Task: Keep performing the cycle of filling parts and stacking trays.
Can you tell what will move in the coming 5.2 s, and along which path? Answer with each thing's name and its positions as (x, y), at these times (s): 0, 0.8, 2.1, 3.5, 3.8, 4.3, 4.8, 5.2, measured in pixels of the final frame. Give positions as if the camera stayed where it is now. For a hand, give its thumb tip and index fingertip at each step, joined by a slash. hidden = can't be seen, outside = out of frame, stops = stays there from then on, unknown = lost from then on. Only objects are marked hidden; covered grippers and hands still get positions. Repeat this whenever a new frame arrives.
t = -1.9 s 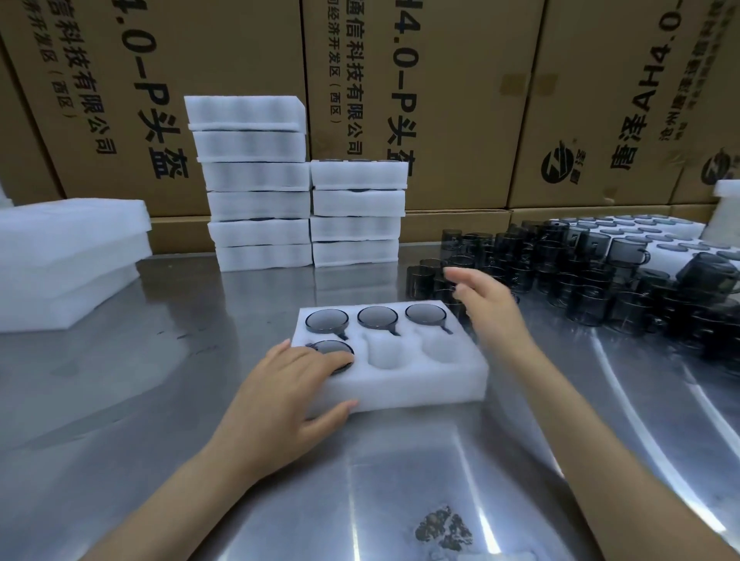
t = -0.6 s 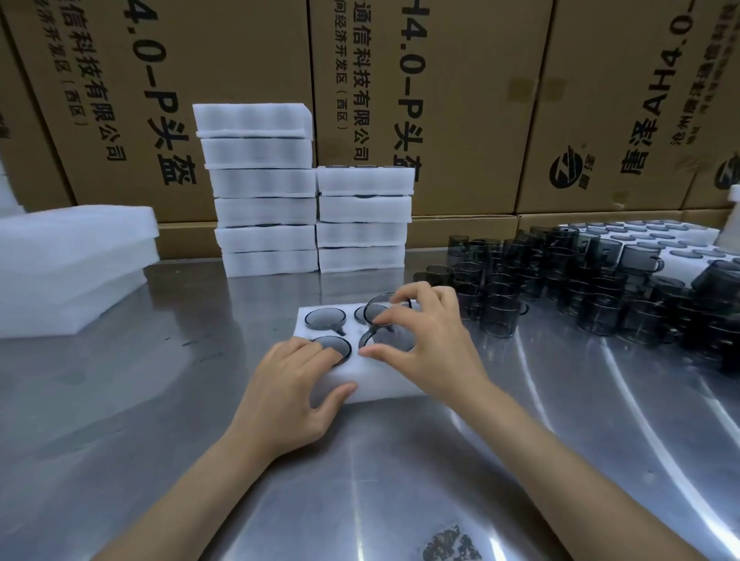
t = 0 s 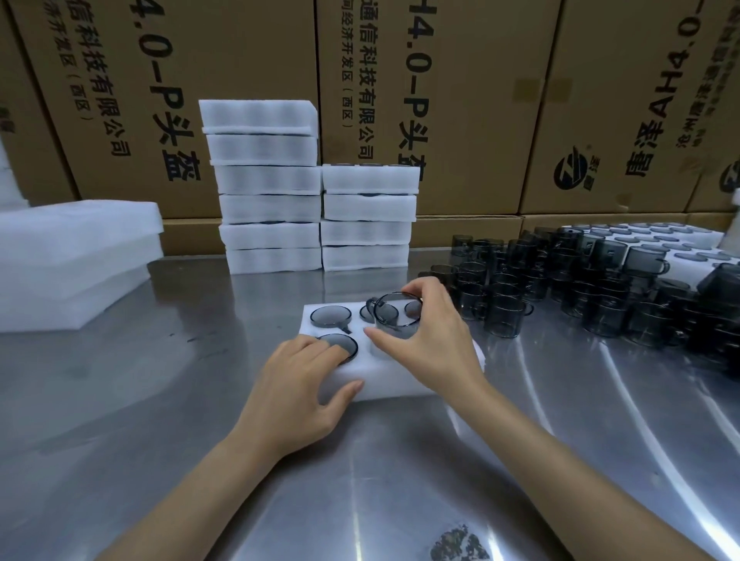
white foam tray: (387, 354) (387, 354) (387, 354) (387, 354) (387, 354) (385, 351) (383, 324) (391, 245)
smoky glass mug: (397, 316) (388, 331) (394, 343) (394, 343) (394, 343) (394, 343) (389, 327) (394, 239)
smoky glass mug: (506, 316) (506, 316) (506, 316) (449, 331) (448, 334) (445, 340) (441, 326) (444, 234)
left hand: (358, 383)/(343, 370) (360, 380)/(351, 353) (380, 398)/(388, 358) (390, 397)/(402, 351) (440, 390)/(434, 341) (443, 392)/(429, 338) (329, 333)/(330, 311) (331, 250)/(334, 237)
right hand: (364, 331)/(398, 294) (376, 326)/(398, 281) (510, 319)/(521, 296) (417, 339)/(446, 306) (454, 318)/(430, 300) (452, 328)/(448, 308) (439, 326)/(429, 325) (403, 248)/(391, 254)

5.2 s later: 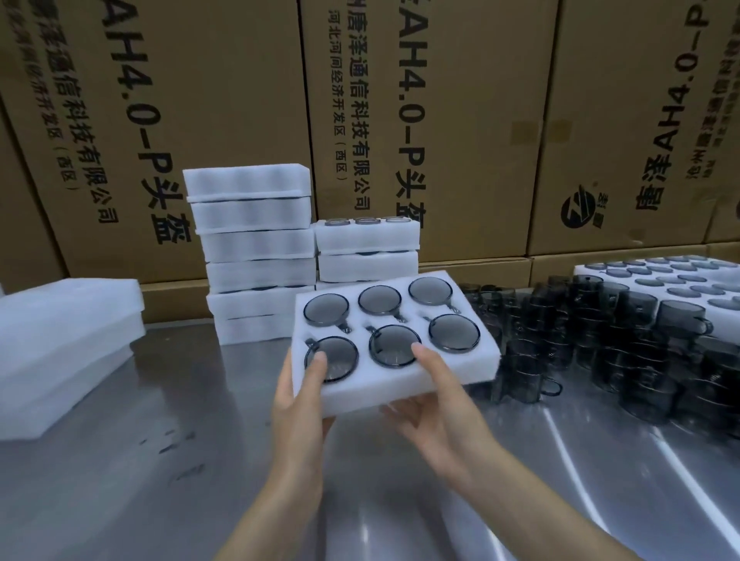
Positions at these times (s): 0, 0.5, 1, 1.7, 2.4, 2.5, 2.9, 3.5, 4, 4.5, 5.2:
white foam tray: (391, 341) hidden hidden (362, 209) stops
white foam tray: (60, 317) (60, 317) (60, 317) (60, 317) (60, 317) (60, 317) (38, 320) (277, 368) (392, 523) (416, 499) (413, 505)
smoky glass mug: hidden hidden hidden hidden hidden hidden hidden hidden (471, 386) (442, 366) (331, 442)

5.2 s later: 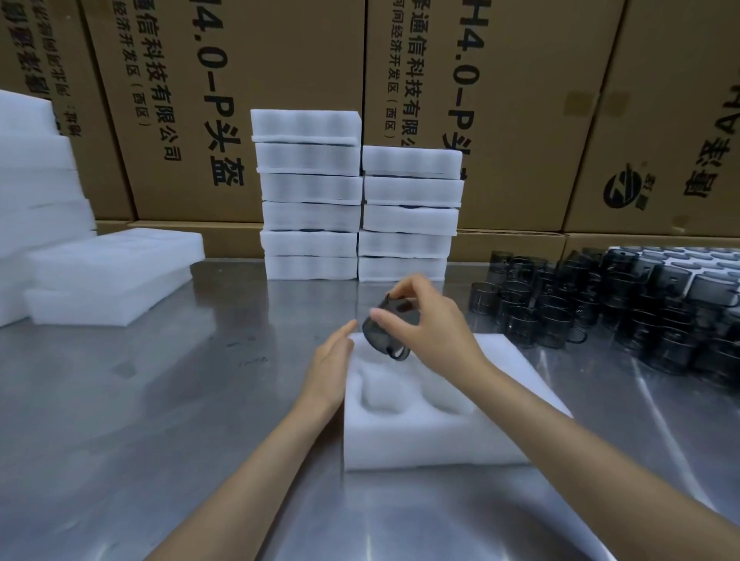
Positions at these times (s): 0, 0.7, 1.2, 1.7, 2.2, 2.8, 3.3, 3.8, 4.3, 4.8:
smoky glass mug: (390, 329) (376, 345) (386, 353) (387, 347) stops
smoky glass mug: (520, 326) (520, 326) (520, 326) (520, 322) (524, 311) (431, 338) (438, 344) (433, 353) stops
smoky glass mug: (556, 326) (556, 326) (556, 326) (556, 326) (556, 326) (556, 326) (556, 326) (556, 326) (560, 323) (537, 308)
left hand: (347, 341)/(358, 320) (355, 338)/(372, 308) (361, 362)/(384, 341) (363, 368)/(382, 335) (349, 367)/(358, 314) (441, 350)/(434, 318) (433, 352)/(424, 299) (428, 374)/(432, 341) (422, 365)/(432, 331) (438, 372)/(447, 335)
right hand: (371, 310)/(389, 299) (385, 342)/(377, 310) (389, 342)/(377, 334) (521, 323)/(514, 318) (488, 294)/(521, 322) (409, 297)/(446, 332) (464, 294)/(465, 328) (446, 351)/(424, 333) (544, 329)/(555, 320) (517, 296)/(542, 273)

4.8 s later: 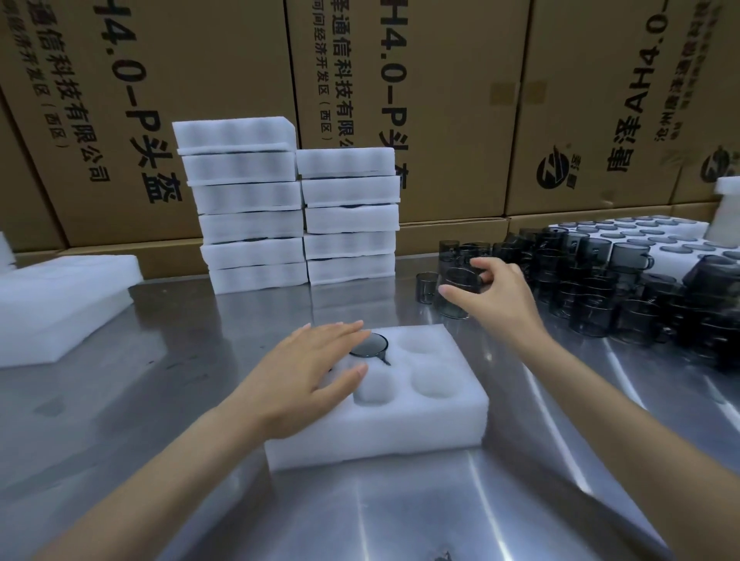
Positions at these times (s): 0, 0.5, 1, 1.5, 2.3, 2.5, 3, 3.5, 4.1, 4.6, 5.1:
smoky glass mug: (459, 291) (424, 325) (423, 336) (419, 344) stops
smoky glass mug: hidden hidden (491, 292) (491, 292) (491, 292) (487, 293) (486, 304) (305, 360) (291, 395) (295, 399) (296, 391)
left hand: (363, 365)/(376, 328) (362, 366)/(377, 334) (409, 357)/(415, 305) (408, 360)/(414, 330) (374, 374)/(388, 353) (378, 369)/(387, 355) (288, 321)/(322, 320) (267, 348)/(291, 323) (249, 353)/(267, 323) (280, 422)/(307, 404) (356, 410)/(363, 399)
right hand: (441, 283)/(466, 258) (400, 332)/(431, 303) (428, 321)/(417, 286) (433, 343)/(410, 323) (488, 308)/(495, 280) (489, 309)/(495, 284) (469, 310)/(492, 285) (277, 344)/(338, 329) (263, 375)/(316, 326) (304, 409)/(298, 374) (448, 306)/(445, 294)

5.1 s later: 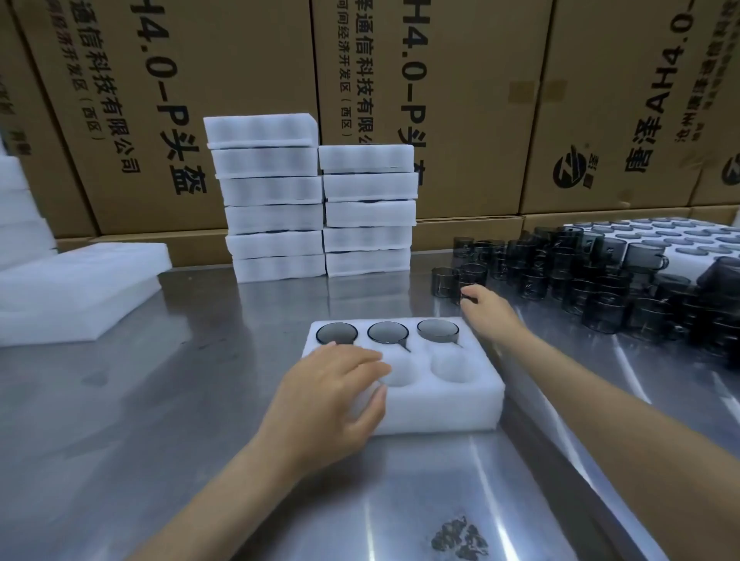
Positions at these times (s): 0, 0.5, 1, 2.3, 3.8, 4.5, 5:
smoky glass mug: (468, 286) (467, 290) (439, 281) (395, 370) stops
smoky glass mug: (444, 283) (444, 283) (444, 283) (444, 283) (444, 292) (469, 317) (455, 355)
left hand: (381, 387)/(386, 379) (384, 382)/(385, 395) (364, 367)/(379, 366) (372, 393)/(381, 374) (397, 390)/(407, 376) (391, 402)/(403, 384) (393, 401)/(403, 382)
right hand: (464, 299)/(460, 287) (460, 301)/(468, 285) (450, 282)/(451, 289) (419, 379)/(390, 351) (452, 291)/(454, 296) (485, 322)/(489, 332) (474, 364)/(469, 362)

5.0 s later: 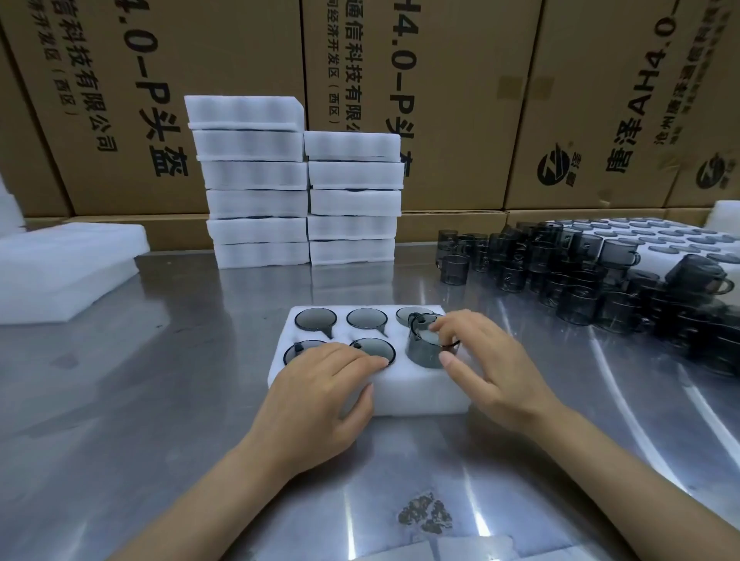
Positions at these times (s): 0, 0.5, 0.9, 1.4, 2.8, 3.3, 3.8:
white foam tray: (372, 360) (372, 360) (372, 360) (372, 360) (396, 210) hidden hidden
smoky glass mug: (316, 319) (316, 319) (316, 319) (316, 319) (349, 188) hidden hidden
smoky glass mug: (367, 318) (367, 318) (367, 318) (367, 318) (389, 189) hidden hidden
smoky glass mug: (410, 315) (410, 315) (410, 315) (410, 315) (423, 184) hidden hidden
smoky glass mug: (303, 352) (303, 352) (303, 352) (303, 352) (362, 212) hidden hidden
smoky glass mug: (372, 352) (372, 352) (372, 352) (372, 352) (406, 205) hidden hidden
smoky glass mug: (429, 340) (432, 339) (431, 345) (426, 354) (447, 206) hidden hidden
left hand: (367, 384)/(378, 366) (399, 380)/(402, 337) (419, 391)/(420, 338) (422, 404)/(417, 368) (333, 249)/(324, 233) unknown
right hand: (447, 349)/(443, 347) (421, 358)/(425, 303) (444, 349)/(421, 303) (439, 360)/(409, 330) (409, 213)/(397, 227) unknown

